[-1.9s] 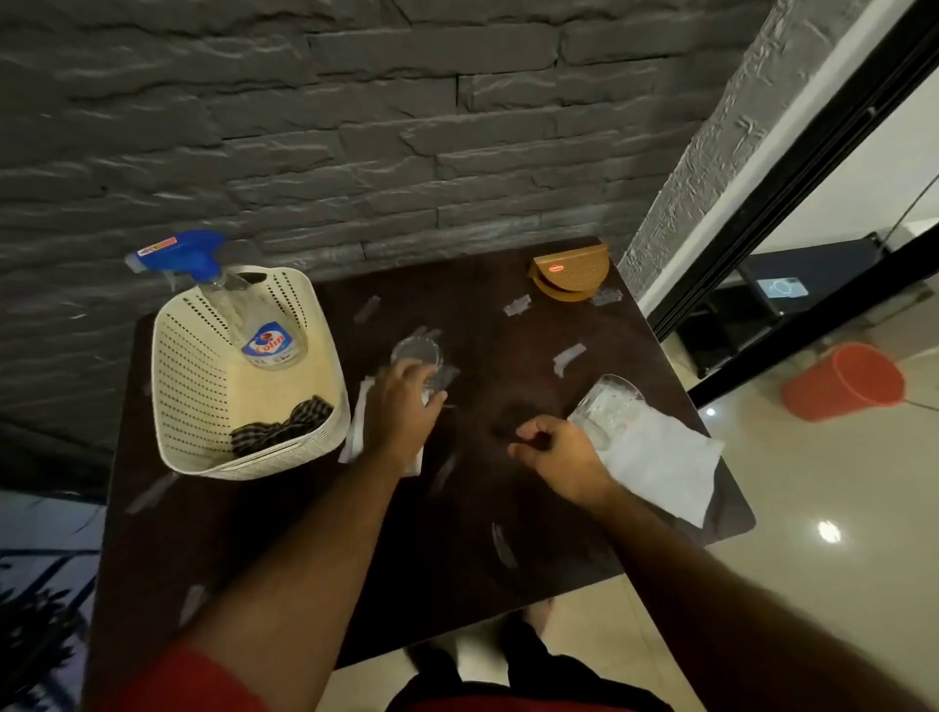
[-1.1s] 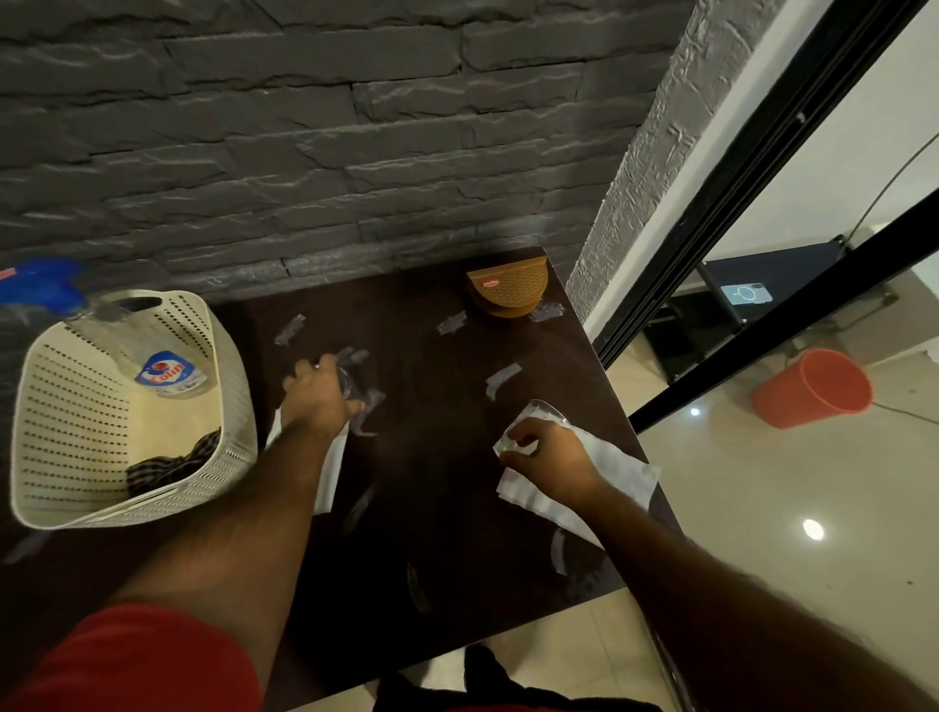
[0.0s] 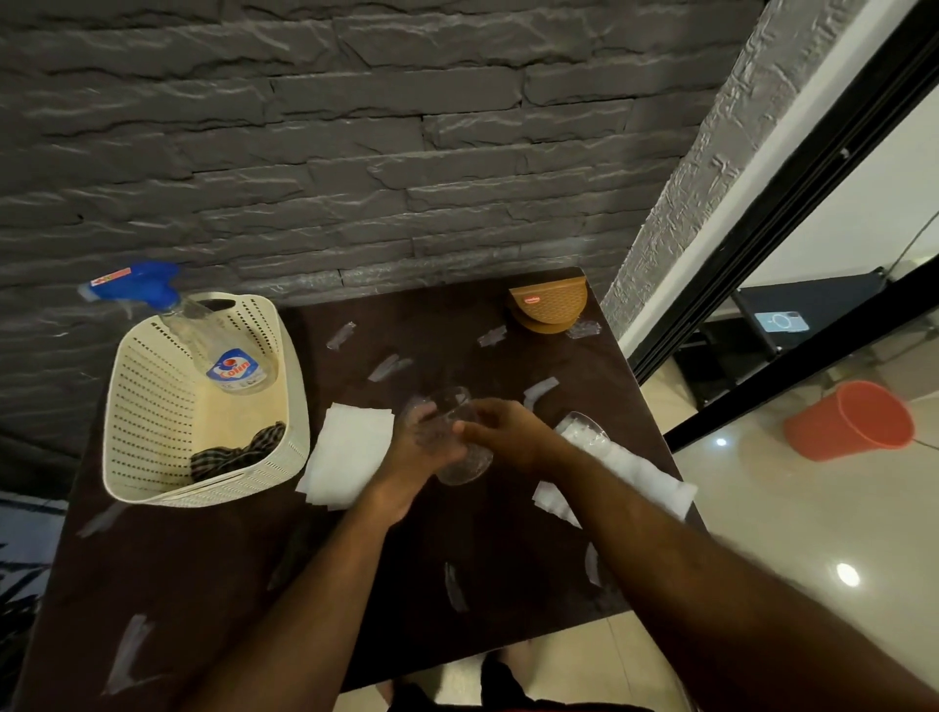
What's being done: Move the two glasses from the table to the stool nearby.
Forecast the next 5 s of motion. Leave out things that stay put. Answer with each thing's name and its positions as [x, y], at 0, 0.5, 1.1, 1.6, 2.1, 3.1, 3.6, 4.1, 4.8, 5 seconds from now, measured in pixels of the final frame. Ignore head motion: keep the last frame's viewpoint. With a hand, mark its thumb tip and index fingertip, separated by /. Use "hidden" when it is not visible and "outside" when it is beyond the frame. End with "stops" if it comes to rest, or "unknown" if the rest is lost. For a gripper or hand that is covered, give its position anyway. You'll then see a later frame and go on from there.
clear patterned glass: [455, 443] [445, 432] [458, 435] [453, 456] [303, 532] outside outside outside outside outside
clear drinking glass: [580, 436] [567, 450] [566, 431] [578, 445] [421, 457] outside outside outside stops
left hand: [471, 449]/[443, 410] [473, 451]/[426, 412] [484, 454]/[430, 415] [485, 479]/[424, 436] [367, 543]/[282, 506] outside outside outside outside outside
right hand: [463, 426]/[462, 422] [578, 422]/[619, 434] [550, 457]/[591, 409] [558, 473]/[593, 430] [401, 504]/[428, 431] outside outside outside outside outside

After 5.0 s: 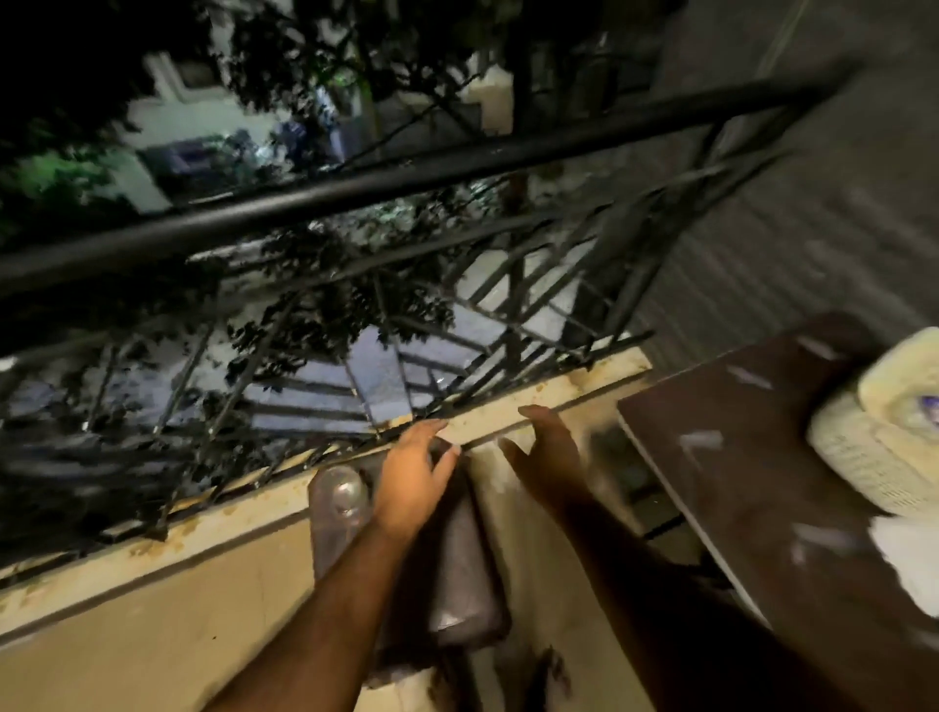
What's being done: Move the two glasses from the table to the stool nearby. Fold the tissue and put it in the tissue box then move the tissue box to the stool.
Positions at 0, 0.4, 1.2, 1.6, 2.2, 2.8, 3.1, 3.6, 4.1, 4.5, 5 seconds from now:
folded white tissue stack: [910, 561] [910, 561] [910, 561] [931, 557] outside outside outside outside outside outside outside
left hand: [467, 447]/[457, 424] [807, 499]/[802, 475] outside outside outside outside outside outside outside outside outside/[931, 573]
right hand: [514, 445]/[533, 416] [887, 532]/[899, 521] outside outside outside outside outside outside outside outside outside

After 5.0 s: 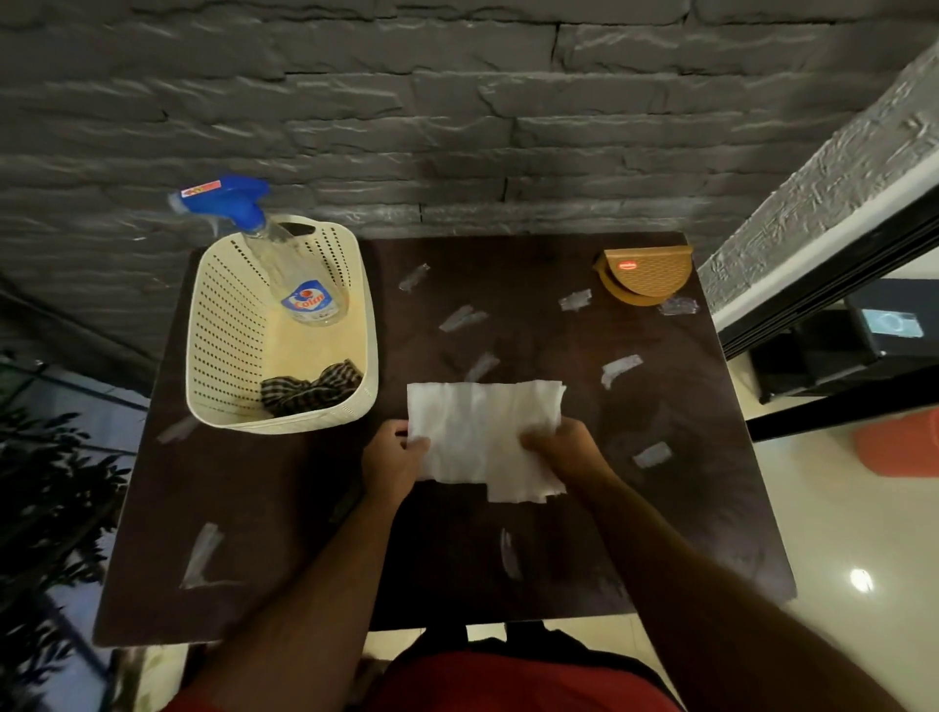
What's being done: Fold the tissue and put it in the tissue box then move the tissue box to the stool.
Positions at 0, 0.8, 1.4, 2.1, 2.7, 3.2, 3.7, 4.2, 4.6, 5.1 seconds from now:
folded white tissue stack: [525, 443] [507, 432] [507, 425] hidden hidden hidden hidden hidden hidden hidden
white tissue sheet: [462, 432] [445, 431] [450, 430] [520, 411] [513, 424] [511, 432] [528, 436] stops
brown tissue holder: [646, 273] [646, 273] [646, 273] [646, 273] [646, 273] [646, 273] [646, 273] [649, 268] [640, 264] [567, 315]
left hand: [426, 439]/[412, 430] [418, 443]/[408, 433] [425, 439]/[417, 430] [539, 435]/[535, 430] [504, 438]/[511, 424] [498, 442]/[495, 399] [523, 401]/[521, 378] [618, 296]/[622, 254] [623, 283]/[635, 252] [546, 295]/[550, 299]
right hand: [524, 437]/[525, 429] [519, 426]/[531, 417] [496, 430]/[499, 418] [528, 410]/[526, 432] [525, 423]/[517, 397] [516, 452]/[520, 399] [551, 375]/[554, 371] [655, 299]/[663, 261] [651, 287]/[652, 248] [587, 296]/[575, 290]

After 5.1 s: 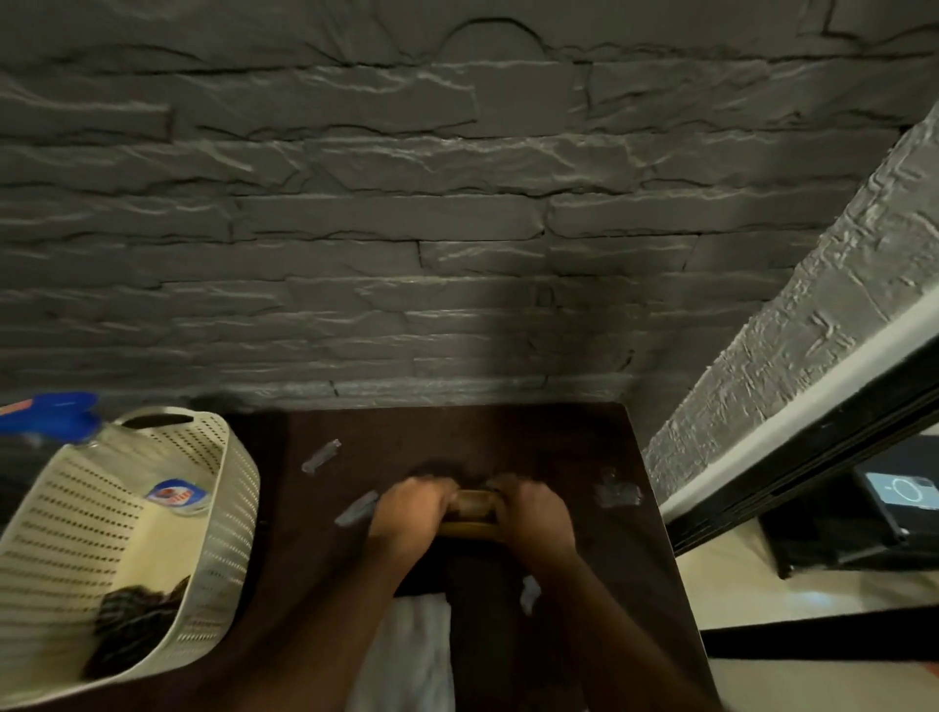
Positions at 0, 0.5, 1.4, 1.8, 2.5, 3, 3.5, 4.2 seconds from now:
white tissue sheet: [408, 655] [408, 655] [411, 683] [401, 650] [387, 517] [398, 526] stops
brown tissue holder: [472, 515] [403, 540] [401, 555] stops
left hand: [448, 490]/[457, 492] [366, 526]/[372, 515] [397, 640]/[395, 631] [362, 629]/[360, 593] [365, 517]/[370, 501] [371, 540]/[376, 507] [369, 527]/[367, 534] [376, 554]/[384, 507]
right hand: [494, 493]/[485, 481] [447, 514]/[438, 505] [415, 662]/[455, 636] [394, 673]/[408, 628] [422, 501]/[417, 492] [432, 531]/[432, 513] [426, 510]/[437, 524] [423, 541]/[424, 512]

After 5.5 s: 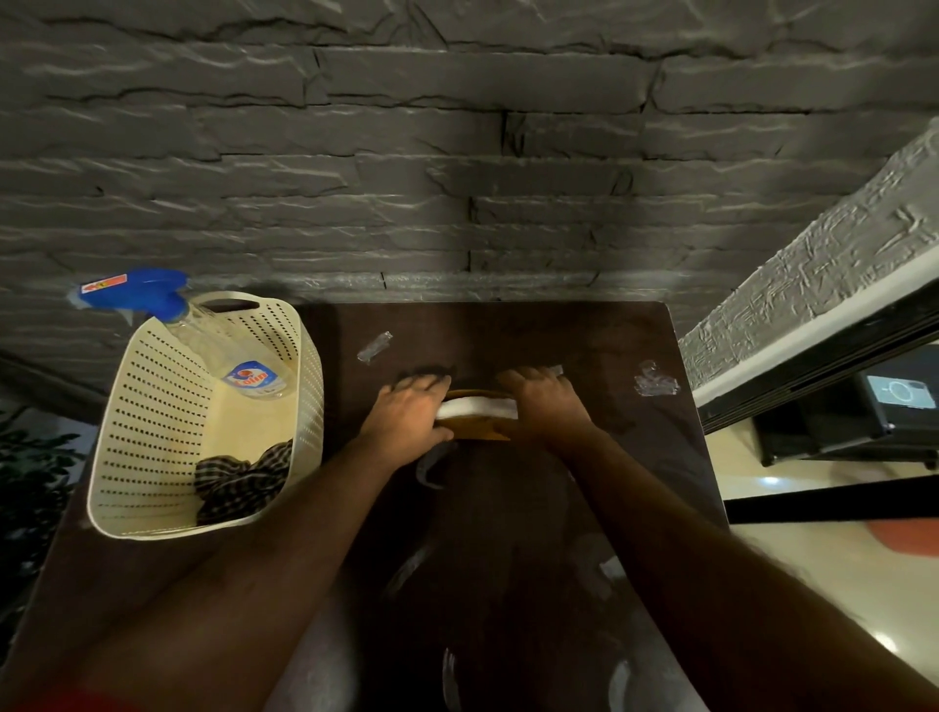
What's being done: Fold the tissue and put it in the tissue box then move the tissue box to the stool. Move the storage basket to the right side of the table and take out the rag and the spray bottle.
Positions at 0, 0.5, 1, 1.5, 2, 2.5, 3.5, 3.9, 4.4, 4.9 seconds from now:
white tissue sheet: [477, 408] [469, 422] [424, 458] outside outside outside outside hidden hidden hidden
brown tissue holder: [477, 420] [470, 435] [426, 483] outside outside outside outside hidden hidden hidden
left hand: [452, 428]/[449, 372] [444, 436]/[445, 395] [393, 494]/[385, 440] outside outside outside outside outside outside [368, 616]/[357, 566]
right hand: [495, 423]/[500, 380] [505, 435]/[501, 399] [464, 473]/[450, 428] outside/[210, 709] outside outside outside outside outside [441, 596]/[455, 567]

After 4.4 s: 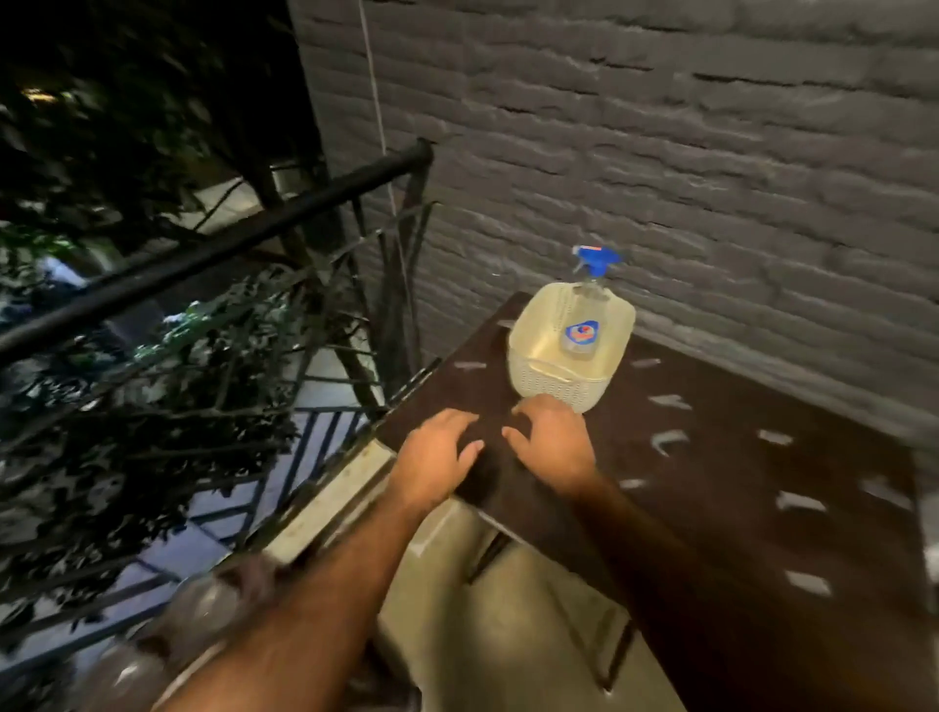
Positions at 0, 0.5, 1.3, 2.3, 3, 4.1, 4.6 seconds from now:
cream storage basket: [569, 348] [569, 348] [569, 348] [565, 339] [634, 357] [903, 550] [903, 558]
left hand: [489, 438]/[485, 412] [671, 422]/[669, 401] [587, 336]/[589, 325] [516, 327]/[523, 306] [583, 341]/[594, 320] [828, 509]/[831, 485] [810, 520]/[816, 490]
right hand: [514, 428]/[522, 413] [718, 433]/[724, 433] [642, 363]/[652, 366] [609, 369]/[618, 356] [691, 404]/[693, 388] outside outside

